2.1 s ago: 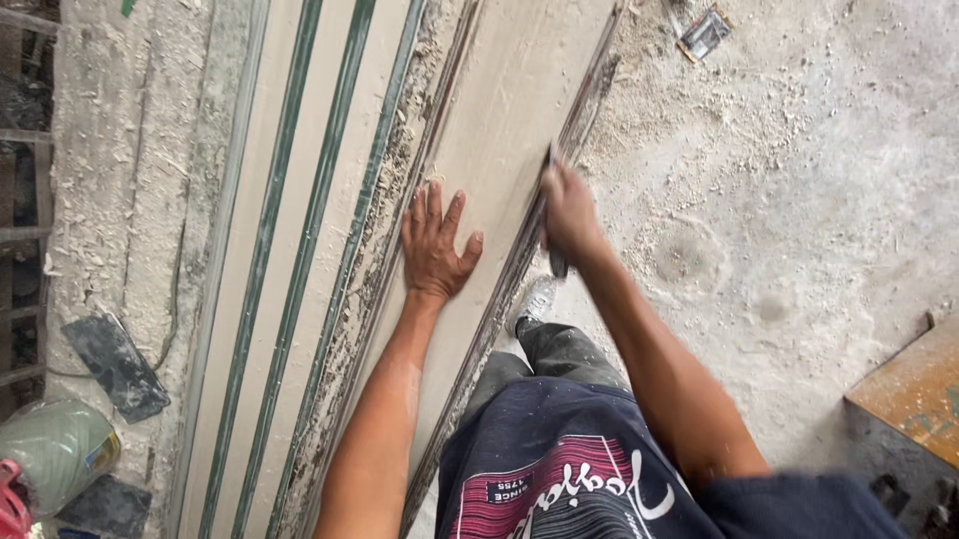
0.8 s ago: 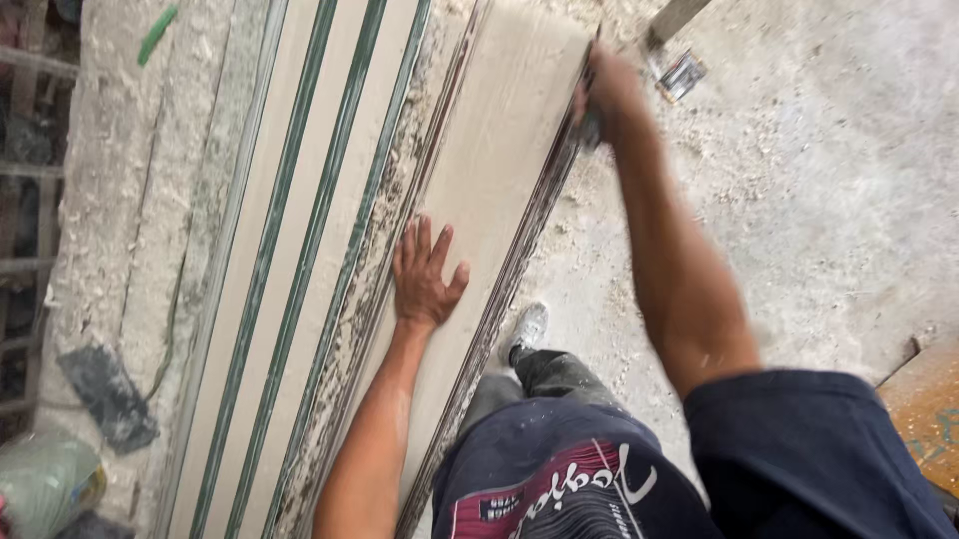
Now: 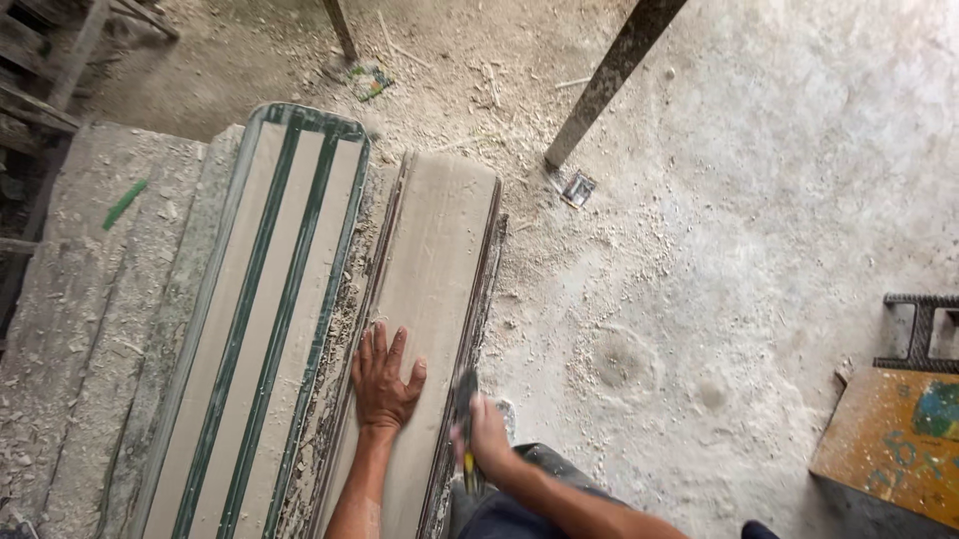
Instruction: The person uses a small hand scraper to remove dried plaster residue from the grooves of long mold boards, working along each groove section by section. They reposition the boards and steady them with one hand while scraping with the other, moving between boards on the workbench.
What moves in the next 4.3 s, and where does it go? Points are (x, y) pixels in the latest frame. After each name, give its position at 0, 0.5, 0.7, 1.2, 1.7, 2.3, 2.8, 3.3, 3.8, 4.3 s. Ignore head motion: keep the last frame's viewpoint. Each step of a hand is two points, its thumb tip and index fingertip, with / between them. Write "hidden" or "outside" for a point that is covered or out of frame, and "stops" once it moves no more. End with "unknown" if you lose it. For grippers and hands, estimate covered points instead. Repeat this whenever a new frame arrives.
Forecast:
small black and yellow hand scraper: (468, 431) (514, 237) (559, 245) (528, 247) (472, 185) (400, 441) (504, 94) (462, 212) (382, 458) outside
left hand: (424, 361)/(401, 327) (415, 351)/(394, 322) (407, 357)/(387, 332) (406, 371)/(369, 377) (371, 374)/(348, 369) (362, 508)/(354, 492) (440, 401)/(434, 399) (445, 363)/(437, 359) (407, 462)/(387, 469) outside
right hand: (479, 376)/(465, 392) (509, 203)/(496, 216) (528, 229)/(527, 221) (527, 256)/(514, 238) (483, 202)/(454, 204) (411, 445)/(397, 439) (502, 104)/(482, 108) (482, 206)/(459, 212) (390, 458)/(385, 448) outside

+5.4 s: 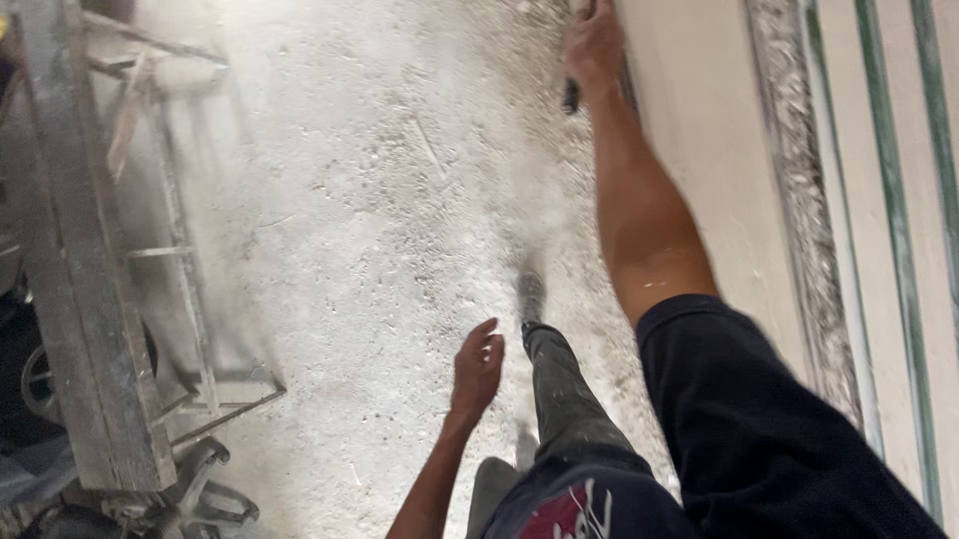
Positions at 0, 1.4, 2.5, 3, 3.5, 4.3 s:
left hand: (503, 340)/(497, 322) outside outside outside outside outside

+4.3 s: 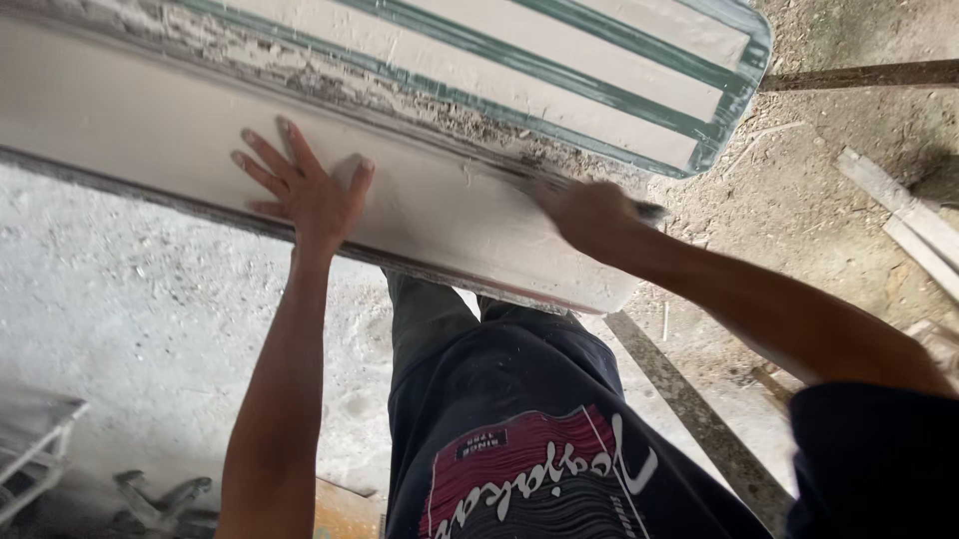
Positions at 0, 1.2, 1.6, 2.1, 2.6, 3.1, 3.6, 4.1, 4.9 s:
small black and yellow hand scraper: (622, 205) (651, 246) (415, 138) (521, 187) (512, 171) (283, 91) (360, 122) (373, 143) (511, 195)
left hand: (372, 169)/(282, 123) (331, 176)/(230, 147) (323, 149)/(225, 127) (224, 97)/(132, 101) (218, 108)/(152, 115) (261, 121)/(222, 123) outside outside outside
right hand: (577, 209)/(549, 187) (593, 229)/(582, 214) (343, 123)/(359, 126) (440, 160)/(455, 156) (418, 149)/(432, 142) (189, 63)/(213, 59) (287, 103)/(316, 94) (293, 124)/(318, 114) (442, 163)/(466, 158)

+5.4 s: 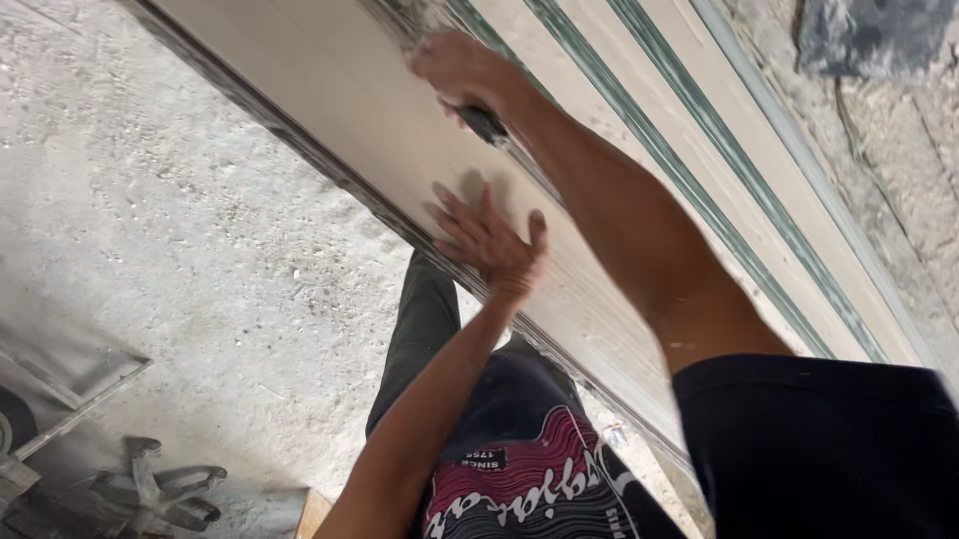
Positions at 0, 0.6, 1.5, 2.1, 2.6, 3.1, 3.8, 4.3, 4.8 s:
small black and yellow hand scraper: (474, 114) (696, 355) (516, 152) outside (488, 137) outside outside outside outside
left hand: (539, 211)/(484, 188) (342, 18)/outside outside outside outside outside outside outside outside
right hand: (412, 63)/(421, 79) (650, 307)/(646, 290) (449, 86)/(469, 102) outside (421, 74)/(445, 85) outside outside outside outside

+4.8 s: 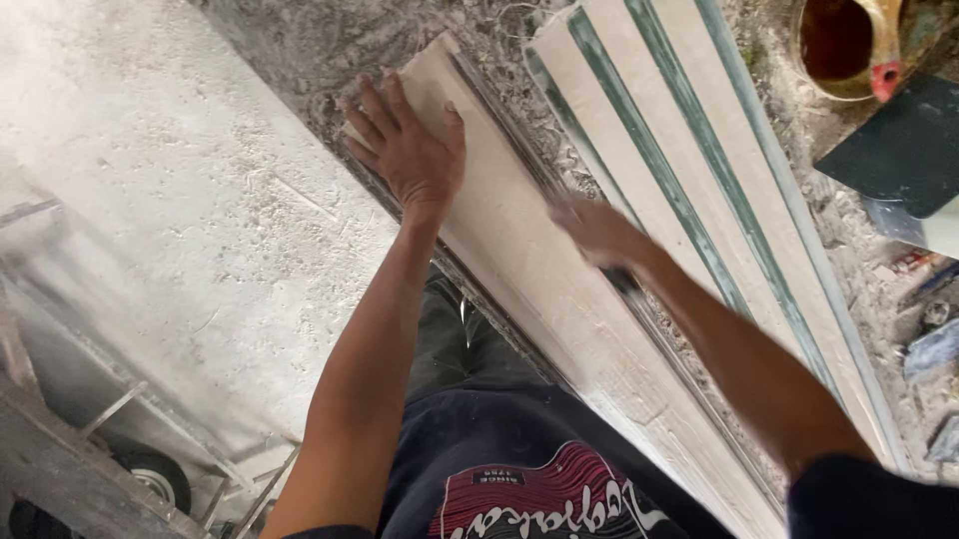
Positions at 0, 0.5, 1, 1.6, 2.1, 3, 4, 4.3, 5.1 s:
small black and yellow hand scraper: (607, 266) (628, 283) (520, 179) (473, 111) (646, 401) (591, 311) outside (307, 33) (271, 65)
left hand: (447, 108)/(386, 76) (449, 105)/(391, 74) (464, 131)/(406, 96) (472, 192)/(412, 127) (428, 193)/(414, 128) (369, 204)/(368, 167) outside outside outside
right hand: (541, 207)/(542, 185) (559, 214)/(555, 188) (460, 103)/(473, 101) (471, 118)/(482, 128) (630, 376)/(634, 363) (589, 296)/(566, 257) (245, 15)/outside (305, 39)/(316, 33) (254, 22)/(276, 38)

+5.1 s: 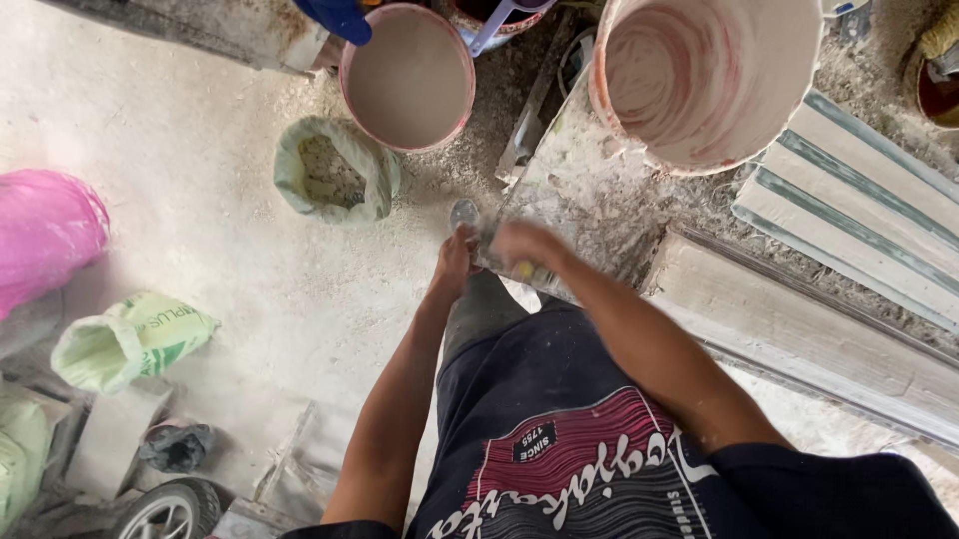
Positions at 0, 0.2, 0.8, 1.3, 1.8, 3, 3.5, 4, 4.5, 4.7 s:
small black and yellow hand scraper: (517, 264) (484, 308) (675, 280) (679, 281) (871, 377) outside outside outside outside outside
left hand: (463, 217)/(477, 220) (433, 217)/(439, 227) (442, 215)/(437, 199) (611, 270)/(615, 259) (675, 321)/(674, 275) (867, 415)/(887, 378) (873, 398)/(895, 374) (918, 419)/(938, 401) outside outside
right hand: (497, 244)/(510, 245) (485, 314)/(473, 288) (721, 262)/(701, 261) (736, 273)/(719, 266) (894, 344)/(883, 348) outside outside outside outside outside

